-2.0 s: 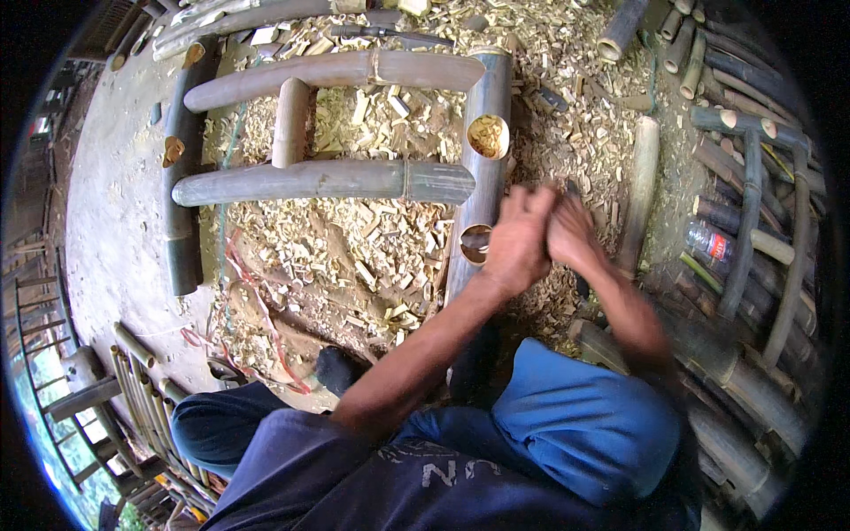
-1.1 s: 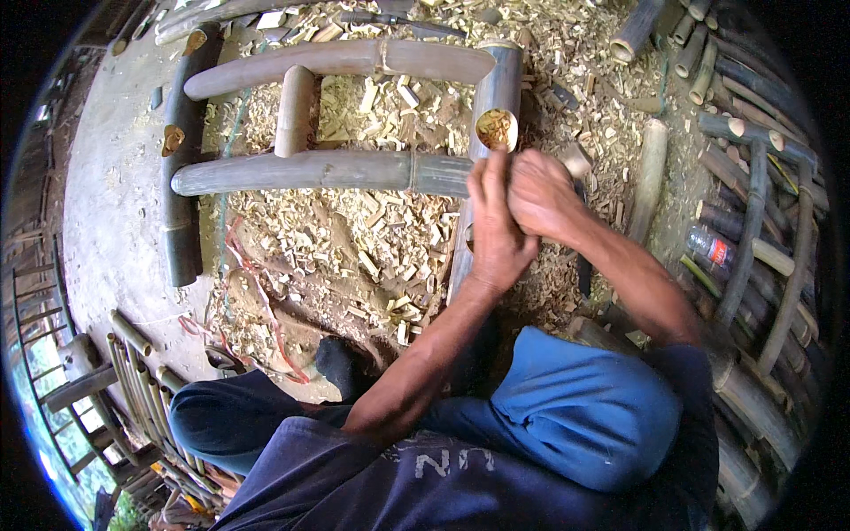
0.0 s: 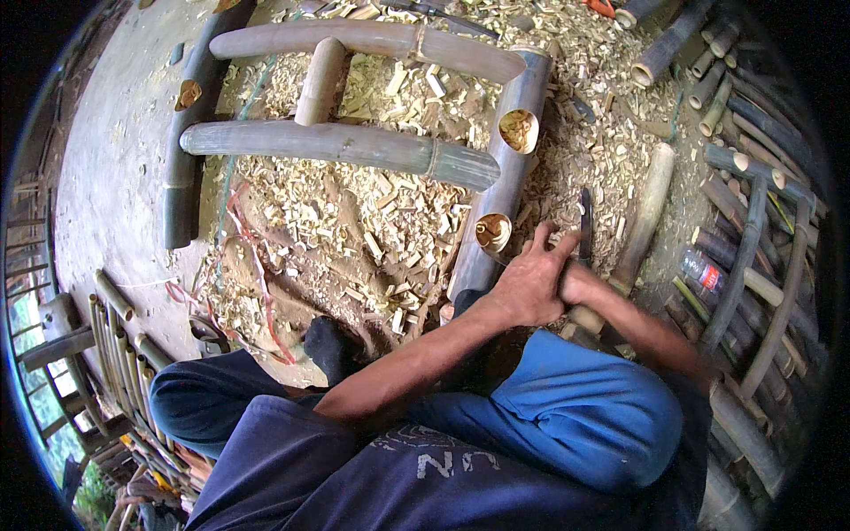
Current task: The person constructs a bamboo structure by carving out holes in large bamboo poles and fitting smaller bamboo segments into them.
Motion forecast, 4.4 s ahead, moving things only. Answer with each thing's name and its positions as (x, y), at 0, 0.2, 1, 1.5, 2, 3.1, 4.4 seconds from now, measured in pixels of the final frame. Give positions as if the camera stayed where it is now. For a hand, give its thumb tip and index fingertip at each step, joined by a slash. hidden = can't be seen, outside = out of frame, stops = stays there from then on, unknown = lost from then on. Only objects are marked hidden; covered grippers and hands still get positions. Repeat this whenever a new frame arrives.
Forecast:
carving knife with black-wrapped wooden handle: (542, 283) (503, 304) (461, 277) (479, 313) (423, 233) (526, 285) (546, 205)
left hand: (556, 297)/(575, 234) (507, 315)/(546, 282) (427, 294)/(423, 272) (504, 342)/(470, 319) (400, 242)/(397, 231) (529, 306)/(575, 278) (545, 222)/(555, 160)
right hand: (524, 289)/(518, 267) (493, 284)/(486, 275) (480, 257)/(459, 263) (490, 264)/(484, 276) (468, 228)/(453, 222) (503, 281)/(503, 270) (522, 202)/(523, 189)

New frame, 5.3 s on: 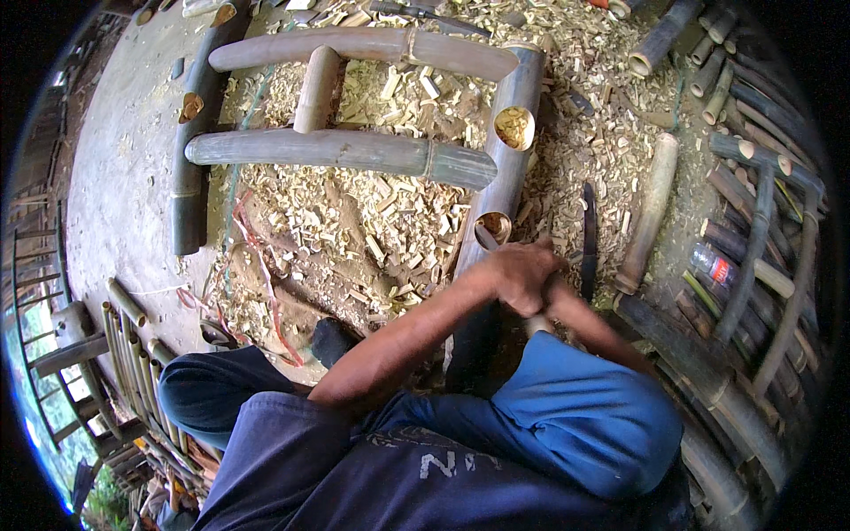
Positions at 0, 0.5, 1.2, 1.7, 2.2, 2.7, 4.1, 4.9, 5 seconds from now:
carving knife with black-wrapped wooden handle: (518, 285) (543, 263) (549, 256) (530, 284) (532, 289) (450, 294) (429, 251) (449, 230) (482, 231)
left hand: (525, 305)/(558, 274) (549, 280)/(574, 215) (560, 276)/(568, 207) (540, 302)/(566, 255) (537, 310)/(568, 248) (424, 313)/(416, 278) (403, 255)/(402, 245) (417, 234)/(407, 233) (441, 232)/(436, 224)
right hand: (522, 272)/(521, 254) (552, 261)/(552, 244) (547, 260)/(542, 240) (532, 275)/(522, 247) (511, 282)/(502, 261) (469, 276)/(452, 274) (471, 228)/(454, 232) (480, 218)/(465, 222) (493, 220)/(478, 224)

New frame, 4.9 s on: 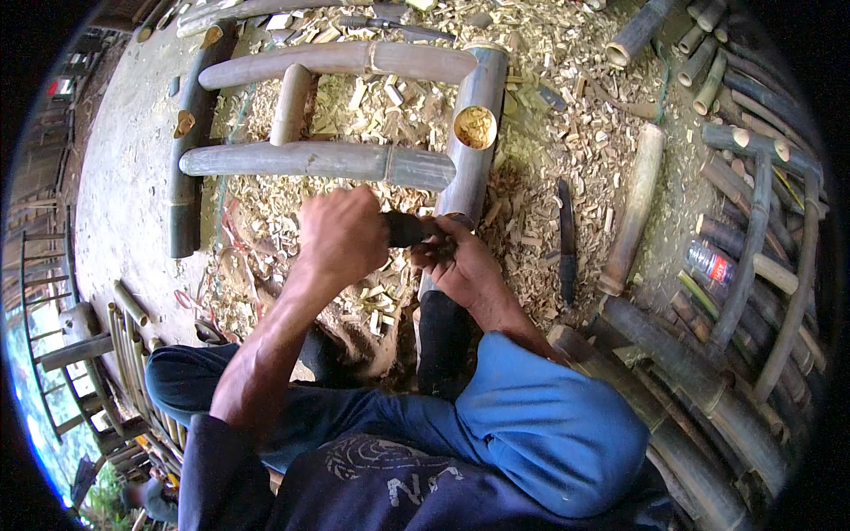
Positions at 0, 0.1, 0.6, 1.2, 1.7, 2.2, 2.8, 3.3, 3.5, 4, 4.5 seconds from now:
carving knife with black-wrapped wooden handle: (401, 230) (432, 230) (507, 279) (513, 213) (537, 257) (511, 268) (518, 333) stops
left hand: (374, 235)/(365, 234) (394, 232)/(389, 224) (518, 302)/(568, 278) (508, 225)/(525, 154) (344, 151)/(324, 126) (405, 256)/(413, 239) (374, 257)/(378, 237) (364, 216)/(367, 209) (358, 204)/(357, 196) (385, 211)/(384, 196) (366, 259)/(373, 230)
right hand: (442, 219)/(428, 224) (455, 221)/(440, 224) (493, 264)/(502, 254) (511, 212)/(509, 193) (517, 263)/(534, 257) (499, 279)/(524, 260) (537, 380)/(551, 360) unknown

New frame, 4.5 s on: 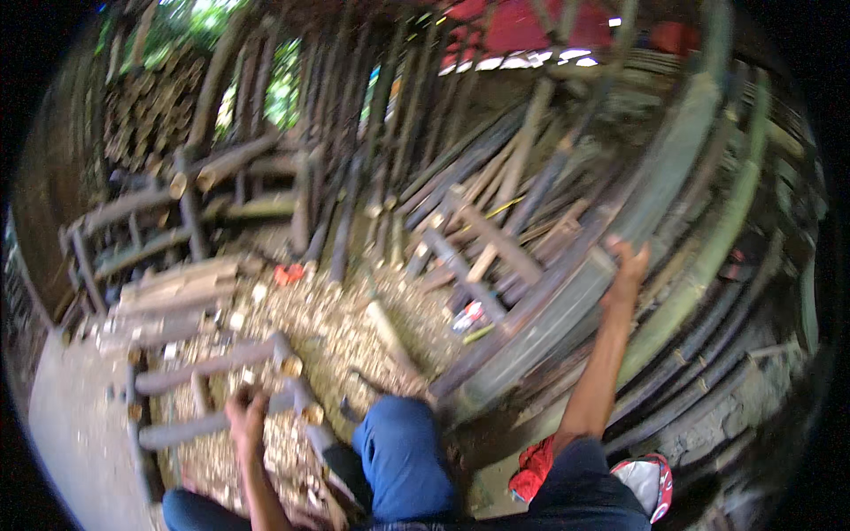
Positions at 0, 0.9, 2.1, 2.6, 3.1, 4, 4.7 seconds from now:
long thick grey-green bamboo pole: (622, 239) (360, 229) (299, 267) (201, 311) (276, 261) (307, 341) (297, 327)
left hand: (267, 393)/(265, 388) (359, 354)/(338, 315) (321, 323)/(287, 280) (266, 315)/(258, 305) (330, 304)/(307, 280) (352, 374)/(335, 334) (344, 376)/(335, 349)
right hand: (616, 237)/(629, 226) (403, 100)/(385, 109) (256, 154)/(266, 154) unknown

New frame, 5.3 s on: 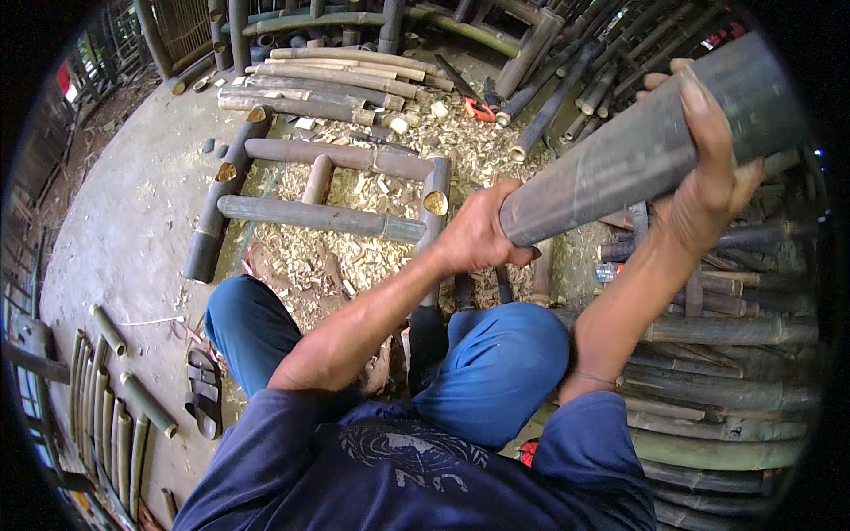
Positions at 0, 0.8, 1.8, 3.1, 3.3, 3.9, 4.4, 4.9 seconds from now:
carving knife with black-wrapped wooden handle: (464, 295) (464, 295) (464, 295) (464, 295) (464, 295) (480, 296) (475, 284) (468, 254)
long thick grey-green bamboo pole: (637, 153) hidden (748, 395) (688, 410) stops
left hand: (530, 257)/(530, 203) (367, 168)/(375, 125) (283, 203)/(287, 184) (280, 262)/(279, 238) (269, 275)/(268, 251) (485, 307)/(504, 278) (476, 300)/(501, 272) (473, 255)/(481, 215)

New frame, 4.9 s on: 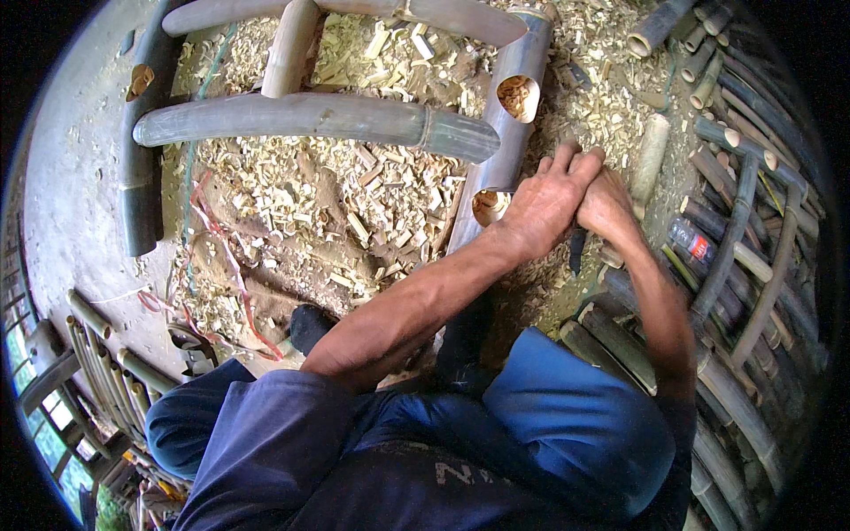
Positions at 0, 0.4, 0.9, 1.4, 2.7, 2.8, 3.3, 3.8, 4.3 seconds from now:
carving knife with black-wrapped wooden handle: (555, 206) (544, 172) (550, 253) (500, 290) (470, 263) (464, 264) (489, 293) (430, 264) (487, 226)
left hand: (563, 212)/(597, 156) (538, 192)/(539, 114) (560, 274)/(590, 195) (497, 303)/(549, 274) (426, 287)/(417, 265) (424, 291)/(411, 270) (490, 326)/(458, 312) (423, 297)/(399, 279) (440, 227)/(436, 215)
right hand: (569, 193)/(570, 172) (536, 165)/(533, 161) (550, 262)/(534, 232) (498, 268)/(508, 243) (477, 238)/(452, 245) (480, 237)/(456, 246) (495, 233)/(483, 254) (445, 225)/(443, 226) (488, 198)/(471, 203)

